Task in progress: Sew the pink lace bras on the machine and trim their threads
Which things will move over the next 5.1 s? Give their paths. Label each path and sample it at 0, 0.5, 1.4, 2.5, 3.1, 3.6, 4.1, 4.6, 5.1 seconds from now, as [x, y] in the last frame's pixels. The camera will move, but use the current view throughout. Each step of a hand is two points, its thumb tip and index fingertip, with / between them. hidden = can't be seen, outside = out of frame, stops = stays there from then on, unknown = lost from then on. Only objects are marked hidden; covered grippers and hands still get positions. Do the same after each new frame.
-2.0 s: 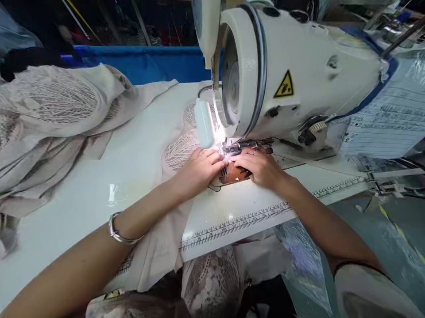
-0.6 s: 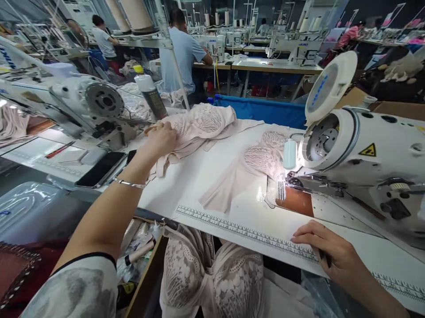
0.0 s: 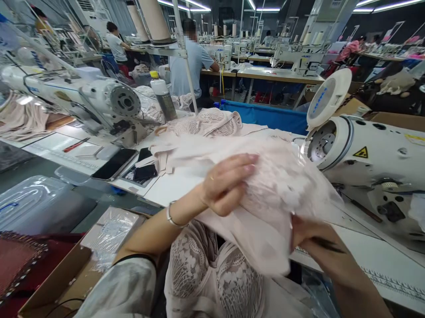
pink lace bra: [266, 194] [269, 220] [268, 221] [268, 219] [277, 222] [300, 226] [292, 224] [290, 226] [291, 228]
black thread snips: [325, 244] [295, 239] [287, 220] [283, 220] [287, 230] [309, 200] [303, 195] [300, 200] [295, 202]
left hand: [236, 167]/[240, 164] [280, 241]/[267, 244] [272, 218]/[259, 230] [260, 188]/[268, 197] [234, 168]/[232, 154] [283, 224]/[299, 207] [290, 209]/[291, 190] [284, 196]/[289, 192] [288, 200]/[288, 196]
right hand: [294, 231]/[287, 256] [277, 227]/[274, 234] [271, 212]/[278, 226] [267, 214]/[275, 229] [291, 231]/[282, 230] [312, 201]/[306, 201] [300, 193]/[298, 198] [297, 197]/[301, 203] [297, 195]/[291, 196]

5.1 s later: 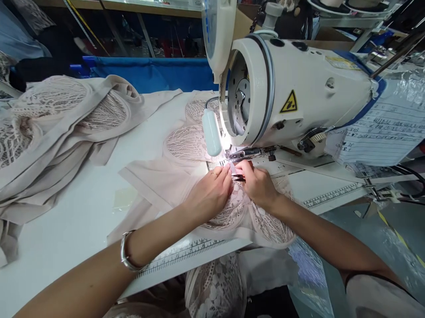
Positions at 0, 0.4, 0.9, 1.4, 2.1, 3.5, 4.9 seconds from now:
pink lace bra: [244, 210] [245, 210] [245, 210] [247, 208] [241, 200] [237, 187] [240, 183]
black thread snips: [240, 178] [236, 182] [236, 182] [242, 177] [236, 173] [247, 178] [253, 181]
left hand: [232, 184]/[232, 175] [231, 184]/[232, 169] [230, 183]/[230, 167] [227, 189]/[237, 181] [223, 182]/[226, 180] [232, 191]/[227, 183] [232, 188]/[231, 174]
right hand: [239, 170]/[235, 172] [241, 174]/[230, 165] [242, 174]/[231, 164] [243, 173]/[236, 168] [240, 167]/[235, 173] [252, 175]/[231, 167] [254, 172]/[236, 173]

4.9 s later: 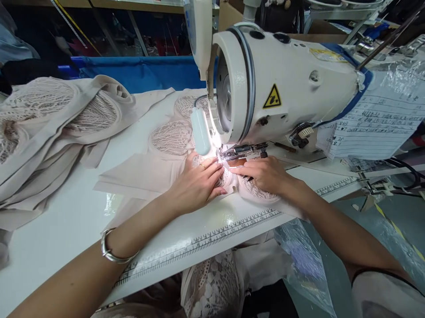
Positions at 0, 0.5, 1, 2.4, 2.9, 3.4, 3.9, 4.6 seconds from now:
pink lace bra: [234, 181] [227, 175] stops
black thread snips: [247, 178] [243, 191] [236, 209] hidden outside [291, 303] [295, 286] hidden
left hand: [226, 186]/[225, 172] [221, 176]/[222, 170] unknown

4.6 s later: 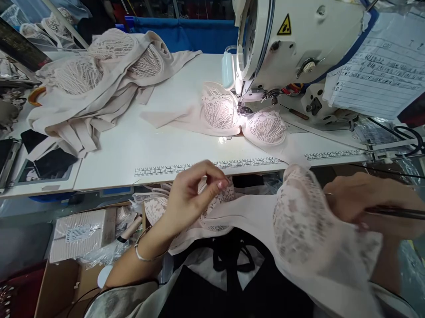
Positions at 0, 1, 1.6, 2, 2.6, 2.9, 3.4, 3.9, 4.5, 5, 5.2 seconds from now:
pink lace bra: [269, 216] [248, 214] [247, 214] [248, 216] [247, 213] [248, 211] [246, 211] [242, 210] [241, 205] [256, 200] [255, 204]
black thread snips: [388, 213] [268, 194] [267, 193] [267, 193] [269, 198] [273, 201] [270, 209] [305, 195] [298, 183] [315, 191] [293, 191]
left hand: [229, 181]/[227, 185] [249, 212]/[241, 210] [249, 219]/[246, 210] [256, 214]/[244, 214] [247, 211]/[245, 197] [234, 202]/[239, 199] [242, 210]/[238, 210] [220, 195]/[218, 193] [218, 189]/[218, 187] [267, 212]/[268, 184] [274, 192]/[271, 200]
right hand: [333, 212]/[322, 228] [254, 211]/[249, 209] [255, 214]/[257, 210] [252, 214]/[255, 210] [251, 210]/[245, 205] [256, 214]/[243, 206] [252, 208]/[258, 213] [288, 202]/[291, 204] [278, 180]/[279, 181] [289, 195]/[296, 198] [271, 194]/[278, 191]

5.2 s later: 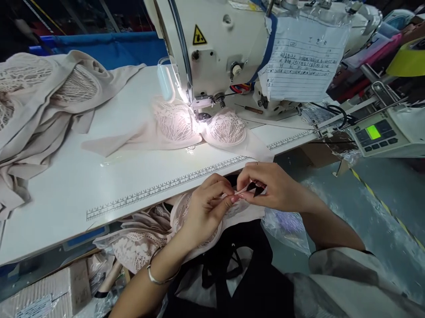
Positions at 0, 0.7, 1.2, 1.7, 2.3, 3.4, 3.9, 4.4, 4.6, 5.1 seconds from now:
pink lace bra: [222, 212] [228, 205] [229, 207] [230, 203] [232, 205] [197, 239] [185, 235] [181, 239] [182, 234] [177, 236]
black thread snips: [254, 188] [266, 177] [265, 182] hidden hidden [300, 190] [229, 204] [236, 198] [234, 199] [236, 192]
left hand: [238, 194]/[237, 203] [237, 190]/[234, 200] [246, 191]/[239, 185] [248, 181]/[248, 189] [248, 184]/[247, 191] unknown
right hand: [236, 197]/[242, 192] [246, 181]/[254, 180] [241, 187]/[254, 178] [261, 165]/[249, 175] [240, 176]/[243, 175] [258, 211]/[262, 213] [224, 207]/[223, 208] [228, 201]/[229, 204] [227, 202]/[229, 205] [228, 192]/[220, 192]

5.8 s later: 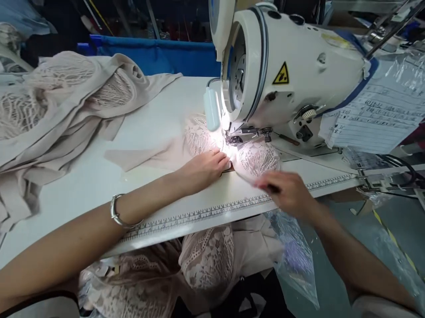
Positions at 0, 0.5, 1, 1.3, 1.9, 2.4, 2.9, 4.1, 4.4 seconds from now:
pink lace bra: [230, 153] [232, 155] [227, 156] [226, 154] [227, 152] [227, 152] [220, 154] [215, 165] hidden
black thread snips: [272, 188] [253, 147] [246, 159] [243, 161] [245, 150] [243, 156] [241, 160] [248, 162] hidden
left hand: [224, 167]/[226, 171] [218, 161]/[223, 162] [217, 156]/[224, 153] [215, 151]/[222, 152] [214, 150]/[222, 151] [224, 166]/[229, 152] [214, 151]/[224, 146] [227, 165]/[234, 161] unknown
right hand: [256, 184]/[252, 189] [251, 147]/[248, 143] [248, 156]/[230, 150] [251, 157]/[230, 149] [240, 152]/[246, 155] [246, 153]/[234, 149] [248, 151]/[232, 151] [245, 150]/[237, 160] unknown

